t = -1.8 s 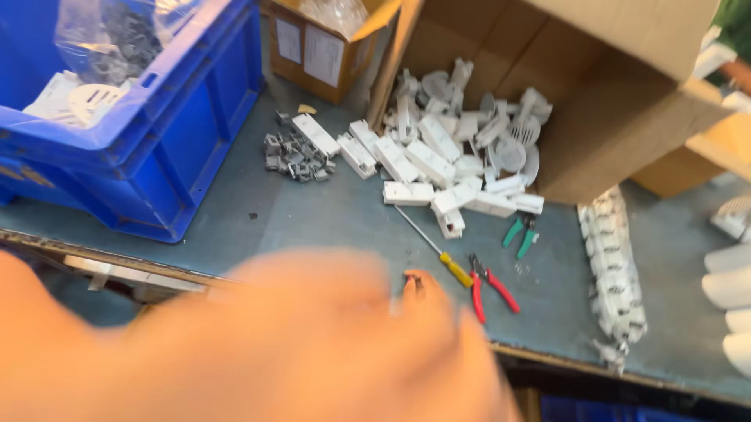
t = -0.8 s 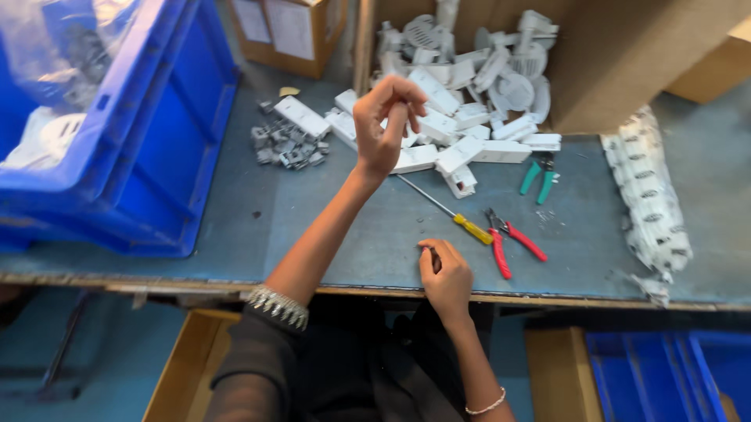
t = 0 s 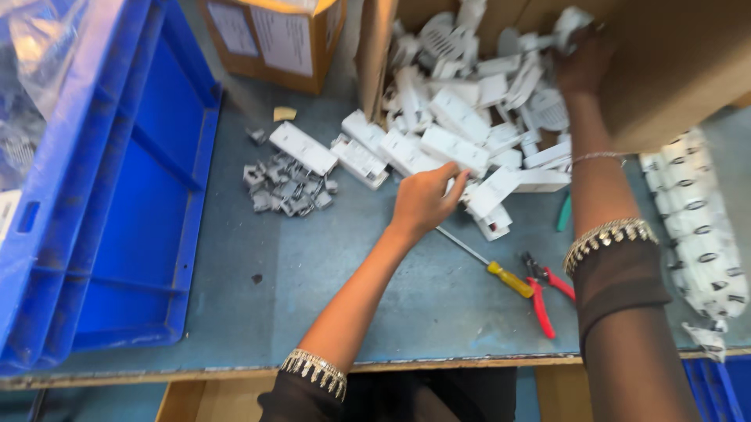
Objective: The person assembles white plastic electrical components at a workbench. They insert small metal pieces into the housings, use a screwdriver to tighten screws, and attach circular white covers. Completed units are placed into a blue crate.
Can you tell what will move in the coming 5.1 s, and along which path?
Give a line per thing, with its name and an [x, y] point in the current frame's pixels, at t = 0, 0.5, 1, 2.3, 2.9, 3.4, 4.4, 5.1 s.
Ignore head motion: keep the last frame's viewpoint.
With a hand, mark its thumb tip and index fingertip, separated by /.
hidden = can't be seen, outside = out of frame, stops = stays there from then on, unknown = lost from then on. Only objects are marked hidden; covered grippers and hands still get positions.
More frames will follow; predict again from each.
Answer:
white adapter with round slotted cover: [568, 35] [567, 84] [457, 315] [420, 332] [427, 329] [420, 340] [415, 341] [414, 345]
left hand: [467, 176]/[458, 181] [460, 174]/[454, 180] [412, 209]/[417, 217] [371, 287]/[354, 285] [408, 318]/[419, 302] [415, 319]/[415, 309] stops
right hand: [550, 49]/[569, 36] [611, 66]/[612, 55] [464, 254]/[451, 249] [413, 317]/[408, 306] [423, 313]/[426, 301] [436, 309]/[453, 302] [430, 321]/[429, 315] [432, 318]/[434, 313]

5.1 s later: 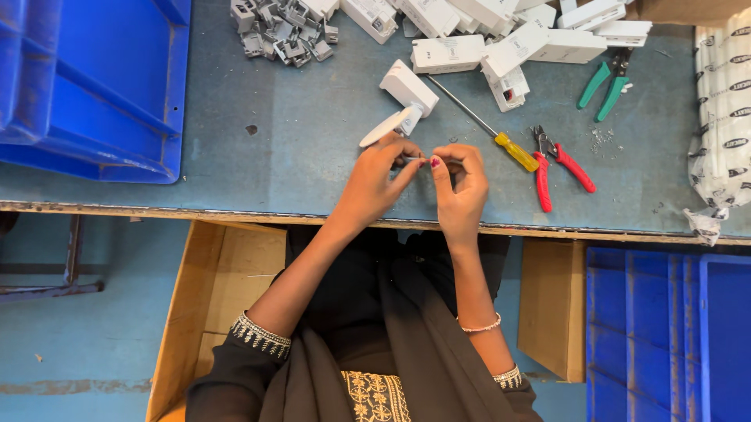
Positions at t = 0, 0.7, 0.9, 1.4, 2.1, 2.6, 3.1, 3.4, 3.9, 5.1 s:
white adapter with round slotted cover: [404, 107] [399, 104] [396, 104] [398, 109] [398, 107] [398, 114] [391, 120] stops
white rectangular driver box: [514, 49] [507, 60] [523, 88] [447, 175] [446, 163] [439, 192] [439, 192] [439, 191] [448, 201] [448, 201]
yellow-handled screwdriver: [489, 130] [489, 130] [489, 130] [489, 130] [489, 130] [497, 143] [685, 198] [458, 205] [617, 202] [539, 193]
left hand: [420, 165]/[418, 158] [415, 159]/[411, 153] [413, 157]/[410, 150] [417, 160]/[413, 149] [416, 158]/[412, 148] [418, 164]/[413, 157] [407, 176]/[403, 167] [409, 181]/[405, 171] stops
right hand: [434, 160]/[437, 155] [512, 87]/[502, 45] [519, 116]/[548, 80] [465, 207]/[478, 163] [463, 182]/[445, 151] [506, 176]/[519, 152] [724, 168]/[708, 169] [437, 209]/[454, 171] [704, 202]/[607, 205] [664, 169]/[578, 208]

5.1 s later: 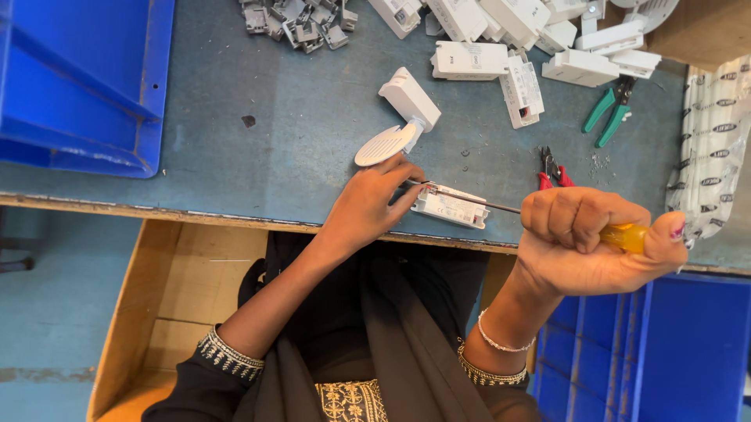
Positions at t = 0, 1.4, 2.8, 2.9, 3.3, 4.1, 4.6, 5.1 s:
white adapter with round slotted cover: [405, 121] [422, 125] [422, 128] [420, 129] [423, 130] [427, 126] [431, 123] [430, 121]
yellow-handled screwdriver: [552, 219] [538, 217] [523, 243] [523, 240] [525, 246] [526, 252] [544, 260] [542, 259]
left hand: [424, 191]/[419, 181] [427, 199]/[423, 190] [430, 202]/[426, 191] [429, 201]/[427, 191] [426, 201]/[431, 192] [423, 199]/[428, 192] [426, 199]/[435, 191] [426, 194]/[435, 192]
right hand: [696, 224]/[597, 245] [678, 183]/[602, 222] [639, 195]/[586, 238] [639, 189]/[586, 235] [630, 191]/[577, 241] [619, 202]/[565, 247] [629, 210]/[569, 249] [629, 214]/[566, 252]

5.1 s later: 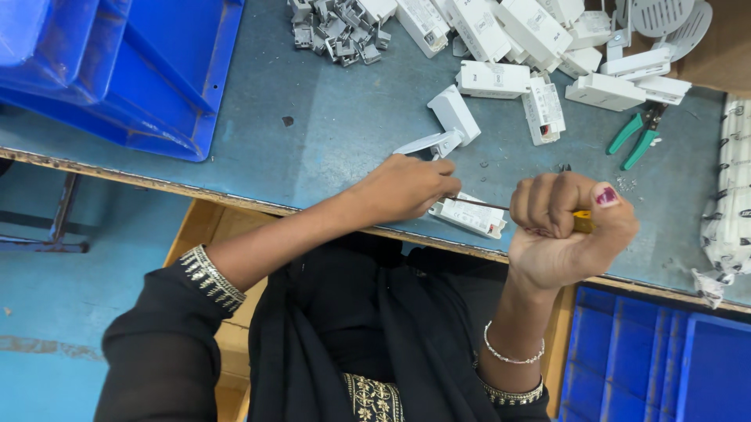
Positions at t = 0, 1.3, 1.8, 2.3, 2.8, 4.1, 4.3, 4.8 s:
white adapter with round slotted cover: [447, 129] [446, 134] [447, 133] [454, 140] [453, 139] [453, 139] [453, 147] [439, 148]
yellow-handled screwdriver: [528, 211] [530, 196] [569, 226] [524, 188] stops
small grey terminal cap: hidden hidden hidden hidden hidden [447, 233] [484, 225] [476, 219]
left hand: [440, 195]/[448, 193] [441, 199]/[438, 197] [440, 198]/[445, 192] [439, 203]/[444, 188] [383, 118]/[385, 107] [437, 226]/[439, 225] [423, 205]/[438, 189] [424, 202]/[426, 190]
right hand: [620, 196]/[566, 240] [619, 188]/[571, 230] [676, 234]/[614, 256] [554, 198]/[566, 188] [497, 190]/[498, 185] [450, 251]/[462, 222] [476, 235]/[489, 209] [469, 225]/[487, 204]

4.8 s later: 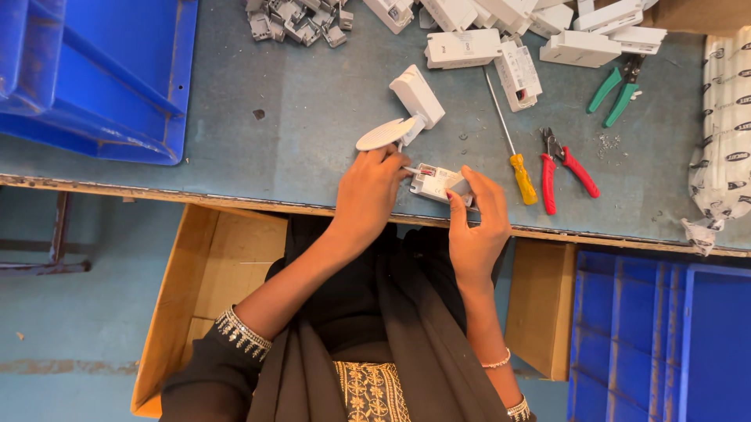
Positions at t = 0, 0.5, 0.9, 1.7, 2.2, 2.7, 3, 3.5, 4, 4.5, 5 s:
white adapter with round slotted cover: [410, 116] [405, 118] [399, 113] [398, 117] [398, 115] [397, 112] [399, 111] [396, 109] [413, 122] stops
small grey terminal cap: [459, 185] [464, 186] [467, 186] [456, 176] [430, 176] [425, 171] [427, 173] [422, 175] hidden hidden hidden
left hand: [405, 175]/[406, 162] [405, 178]/[407, 164] [405, 176]/[406, 160] [404, 179]/[406, 165] [407, 178]/[406, 163] [406, 176]/[405, 162] [405, 177]/[406, 160] [406, 176]/[412, 154] [423, 194]/[432, 162] [424, 192]/[431, 172] [425, 190]/[425, 174]
right hand: [452, 193]/[467, 169] [458, 194]/[471, 171] [463, 193]/[475, 171] [455, 187]/[462, 159] [424, 187]/[423, 158] [423, 179]/[422, 157] [427, 178]/[428, 162] [424, 181]/[426, 165] [434, 199]/[445, 168] [443, 200]/[447, 173] [435, 200]/[443, 179]

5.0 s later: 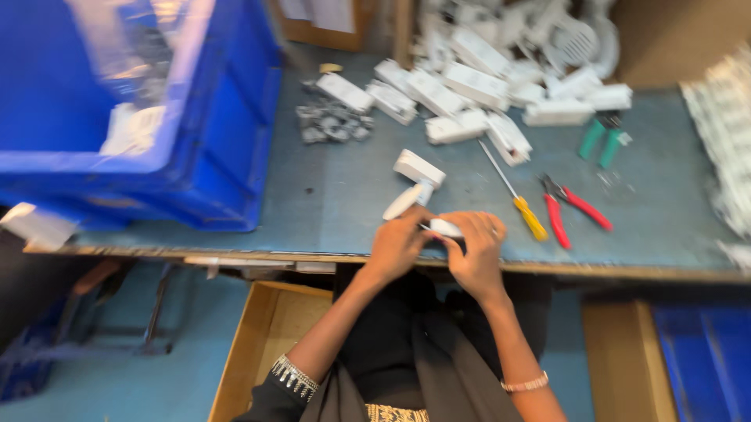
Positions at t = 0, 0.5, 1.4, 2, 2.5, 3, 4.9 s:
white adapter with round slotted cover: [417, 184] [406, 182] [78, 137] [83, 125] [83, 125] [83, 125] hidden
white rectangular driver box: [458, 229] [463, 224] [140, 107] [140, 108] [140, 108] [140, 108] hidden
white rectangular driver box: [479, 53] [479, 53] [479, 53] [479, 53] [480, 39] [452, 176] [472, 218]
left hand: [435, 233]/[433, 221] [428, 227]/[427, 213] [67, 67]/[79, 76] [359, 212]/[358, 237] [369, 214]/[367, 240] [395, 207]/[385, 193] [480, 94]/[469, 68]
right hand: [442, 238]/[444, 219] [500, 213]/[497, 200] [485, 223]/[482, 213] [502, 130]/[500, 124] [483, 56]/[495, 29] [472, 153]/[452, 178] outside

